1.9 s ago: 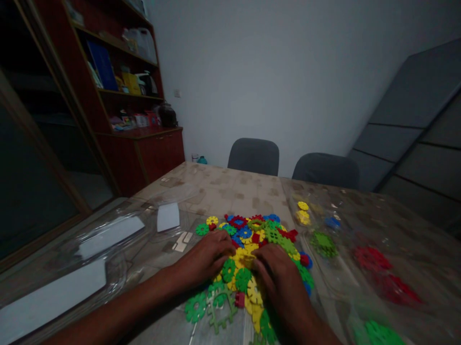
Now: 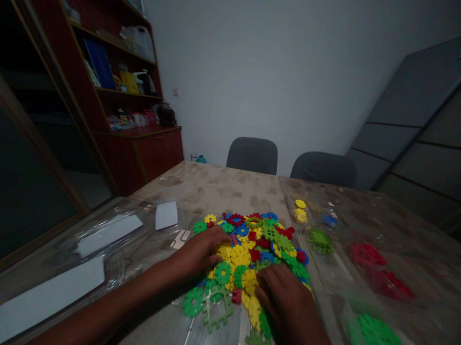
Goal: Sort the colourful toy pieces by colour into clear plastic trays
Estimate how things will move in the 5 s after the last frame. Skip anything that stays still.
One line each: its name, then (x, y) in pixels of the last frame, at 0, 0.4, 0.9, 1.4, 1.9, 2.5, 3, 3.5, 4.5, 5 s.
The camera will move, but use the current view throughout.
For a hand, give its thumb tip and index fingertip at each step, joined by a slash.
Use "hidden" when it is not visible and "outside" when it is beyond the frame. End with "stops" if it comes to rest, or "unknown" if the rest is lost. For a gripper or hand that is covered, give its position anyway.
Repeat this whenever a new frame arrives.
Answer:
bunch of yellow gear pieces: (251, 280) (254, 280) (251, 283) (247, 280) (254, 273) (250, 275) (254, 275) (252, 273) (303, 207) (300, 210)
bunch of yellow gear pieces: hidden hidden hidden hidden hidden hidden hidden hidden (254, 293) (242, 269)
left hand: (219, 259)/(231, 248) (218, 250)/(215, 252) (219, 259)/(221, 253) (226, 262)/(224, 259) (226, 262)/(229, 255) (249, 288)/(239, 268) (250, 288)/(246, 271) (244, 275)/(245, 266) (255, 302)/(255, 299) (240, 267)/(247, 270)
right hand: (262, 286)/(258, 289) (261, 284)/(259, 287) (261, 291)/(250, 276) (258, 285)/(249, 281) (260, 276)/(261, 282) (262, 268)/(260, 275) unknown

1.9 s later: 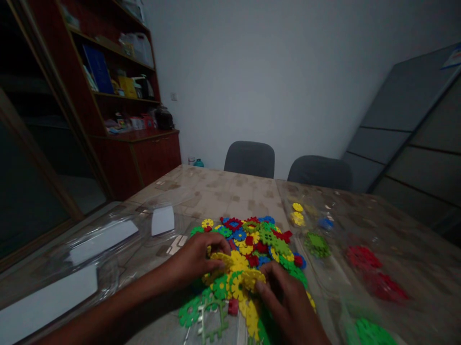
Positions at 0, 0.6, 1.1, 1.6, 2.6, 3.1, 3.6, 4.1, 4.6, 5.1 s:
bunch of yellow gear pieces: (251, 279) (246, 281) (250, 281) (249, 278) (300, 211) (296, 214) stops
bunch of yellow gear pieces: hidden hidden hidden hidden (252, 300) (240, 275) (244, 301) (242, 303) (238, 287) (239, 295)
left hand: (223, 268)/(226, 261) (246, 295)/(236, 274) (247, 294)/(243, 277) (241, 281)/(242, 272) (252, 309)/(252, 306) (237, 273)/(244, 276) (240, 309)/(254, 299) (238, 306)/(248, 298) (233, 291)/(238, 287) (237, 298)/(237, 296)

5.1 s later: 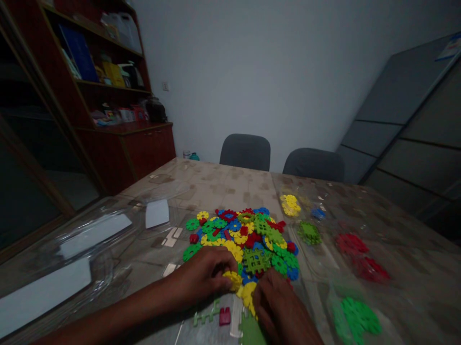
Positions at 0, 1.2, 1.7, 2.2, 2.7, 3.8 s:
bunch of yellow gear pieces: (233, 281) (250, 292) (311, 197) (291, 204) stops
bunch of green gear pieces: hidden hidden (232, 270) (232, 270) (232, 272) (225, 262)
left hand: (231, 284)/(232, 282) (230, 288)/(237, 278) (218, 238)/(221, 239) (211, 240)/(214, 241) (227, 283)/(229, 267) (220, 261)/(217, 260)
right hand: (263, 305)/(253, 301) (255, 295)/(249, 287) (308, 197)/(309, 195) (298, 212)/(290, 209) (255, 320)/(244, 320) (288, 297)/(280, 306)

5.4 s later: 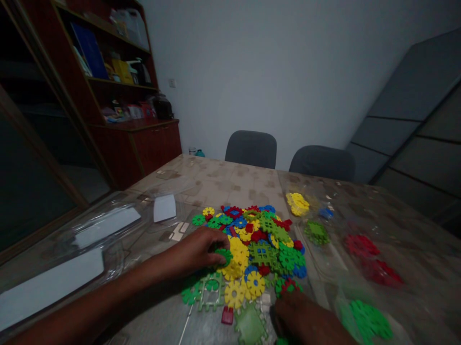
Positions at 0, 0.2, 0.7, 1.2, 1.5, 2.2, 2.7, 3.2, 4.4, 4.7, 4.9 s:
bunch of green gear pieces: (223, 257) (222, 247) (253, 286) (318, 286) (374, 313) (372, 324) stops
light green window piece: (262, 253) (262, 253) (262, 253) (262, 253) (262, 253) (260, 252) (256, 256) (250, 279) (254, 257) (267, 248) (262, 263)
light green square frame piece: (211, 292) (211, 292) (211, 292) (211, 292) (211, 292) (211, 292) (211, 288) (225, 266) (244, 282) (247, 287) (243, 307)
left hand: (223, 261)/(225, 256) (223, 250)/(224, 245) (241, 291)/(244, 282) (238, 268)/(241, 267) (218, 264)/(225, 258) (189, 315)/(214, 273) (191, 309)/(216, 273) (212, 284)/(228, 253) (230, 280)/(236, 264) (233, 286)/(236, 284) (229, 298)/(230, 296)
right hand: (293, 334)/(281, 333) (295, 341)/(284, 328) (262, 296)/(261, 291) (327, 295)/(309, 279) (386, 298)/(371, 284) (278, 283)/(260, 259) (265, 269)/(259, 275) (258, 273)/(254, 278) (269, 250)/(269, 252) (280, 241)/(280, 244) (269, 254)/(273, 257)

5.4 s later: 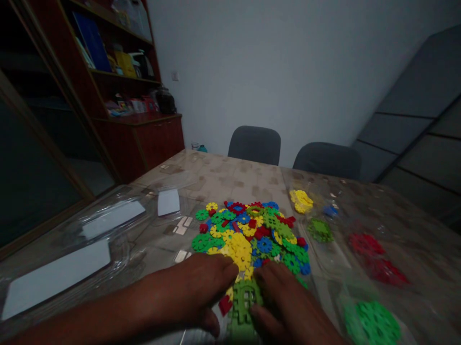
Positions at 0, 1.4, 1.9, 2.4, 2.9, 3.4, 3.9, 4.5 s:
light green window piece: (246, 301) (253, 316) (340, 236) (330, 248) (327, 246) (332, 249) stops
light green square frame piece: (243, 312) (253, 318) (339, 237) (329, 249) (326, 248) (333, 251) stops
light green solid square piece: (243, 328) (254, 323) (343, 238) (332, 250) (329, 249) hidden hidden hidden
bunch of yellow gear pieces: hidden hidden hidden hidden hidden (219, 252) (219, 257) (218, 263)
bunch of yellow gear pieces: hidden hidden (271, 290) (271, 290) (271, 290) (271, 290) (263, 286) (251, 276)
left hand: (214, 339)/(228, 293) (220, 301)/(229, 290) unknown
right hand: (258, 313)/(251, 283) (264, 311)/(254, 300) (347, 250)/(344, 242) (348, 258)/(332, 245) (346, 248)/(331, 243) (286, 296)/(271, 281) (271, 298)/(263, 286) (252, 277)/(242, 271)

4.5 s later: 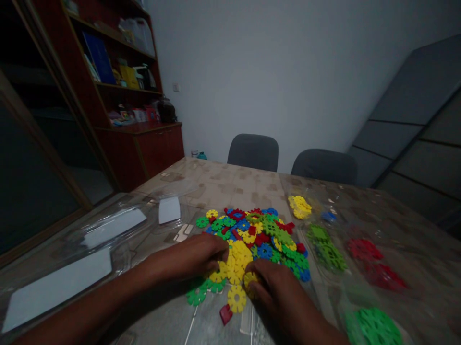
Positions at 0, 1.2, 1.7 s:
bunch of yellow gear pieces: (218, 271) (234, 302) (231, 303)
bunch of yellow gear pieces: (251, 284) (261, 312) (268, 304)
left hand: (214, 268)/(222, 266) (228, 316)/(247, 294) (225, 322)/(232, 295)
right hand: (252, 285)/(243, 279) (268, 315)/(250, 280) (283, 310)/(266, 299)

